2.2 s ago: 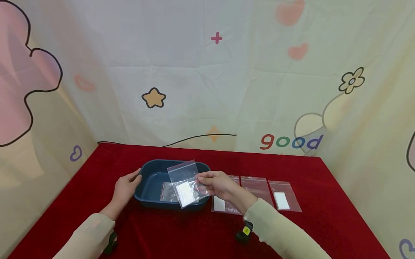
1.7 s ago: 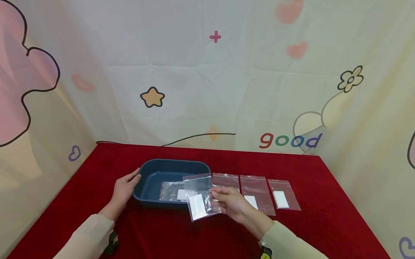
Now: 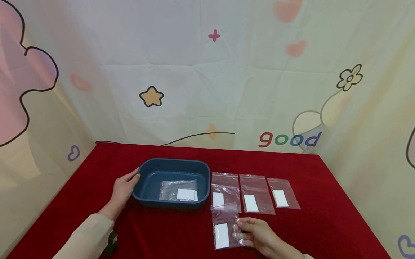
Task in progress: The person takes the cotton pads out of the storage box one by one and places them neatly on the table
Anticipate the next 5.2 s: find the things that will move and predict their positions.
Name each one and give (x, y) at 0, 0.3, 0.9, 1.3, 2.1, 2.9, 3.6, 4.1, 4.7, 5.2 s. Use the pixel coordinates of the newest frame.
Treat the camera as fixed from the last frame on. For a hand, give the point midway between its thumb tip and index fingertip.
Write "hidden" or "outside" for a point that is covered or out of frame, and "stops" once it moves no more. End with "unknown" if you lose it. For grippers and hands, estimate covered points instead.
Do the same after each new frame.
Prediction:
right hand: (235, 217) (235, 220) (237, 222) (237, 224) (238, 222) (231, 195) (219, 174) (209, 163) (196, 160) (187, 163)

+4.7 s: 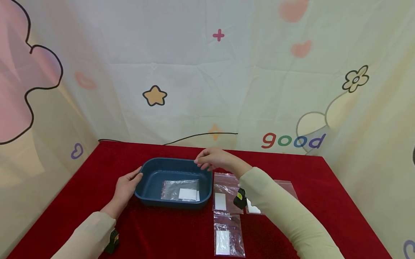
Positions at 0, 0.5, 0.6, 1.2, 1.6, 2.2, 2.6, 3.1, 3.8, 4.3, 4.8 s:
clear zip bag with white cotton pad: (180, 190) (180, 190) (180, 190) (180, 190) (180, 190) (180, 190) (180, 190) (180, 190) (179, 187) (180, 181) (180, 174)
right hand: (198, 160) (190, 163) (188, 165) (185, 167) (186, 167) (185, 171) (187, 177) (186, 179) (186, 175) (187, 170) (187, 166)

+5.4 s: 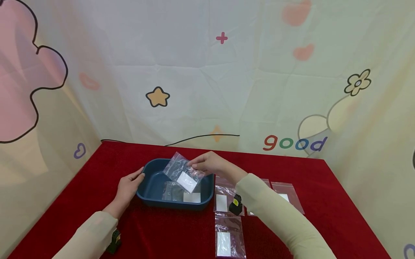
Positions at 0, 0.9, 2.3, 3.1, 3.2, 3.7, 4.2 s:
clear zip bag with white cotton pad: (184, 172) (199, 185) (232, 209) (246, 221) (248, 222) (255, 230) (259, 233)
right hand: (193, 163) (211, 178) (239, 203) (249, 215) (251, 216) (260, 224) (264, 227)

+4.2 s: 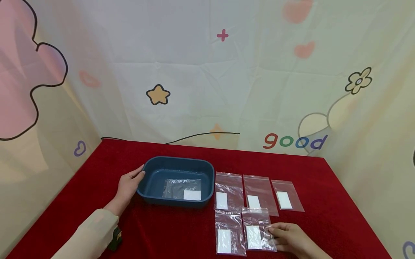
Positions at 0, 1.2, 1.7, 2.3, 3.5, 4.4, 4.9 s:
right hand: (264, 225) (267, 229) (267, 227) (268, 228) (248, 193) (222, 170) (211, 163)

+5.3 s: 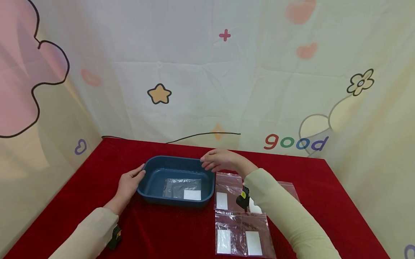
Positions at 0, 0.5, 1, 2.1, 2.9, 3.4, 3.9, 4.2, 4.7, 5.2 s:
clear zip bag with white cotton pad: (182, 189) (182, 189) (182, 189) (182, 189) (181, 189) (180, 180) (185, 172) (188, 168) (194, 168) (211, 175)
right hand: (204, 159) (195, 159) (189, 160) (186, 170) (187, 176) (184, 167) (186, 160) (189, 156) (198, 155) (214, 163)

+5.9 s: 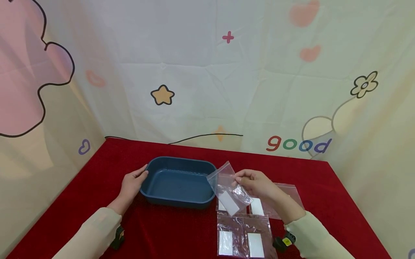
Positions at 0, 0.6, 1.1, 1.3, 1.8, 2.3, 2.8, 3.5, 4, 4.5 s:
clear zip bag with white cotton pad: (230, 189) (247, 206) (261, 217) (264, 221) (275, 226) (283, 235) (287, 239) stops
right hand: (234, 177) (250, 192) (262, 204) (266, 207) (276, 213) (287, 222) (290, 225) (292, 229) stops

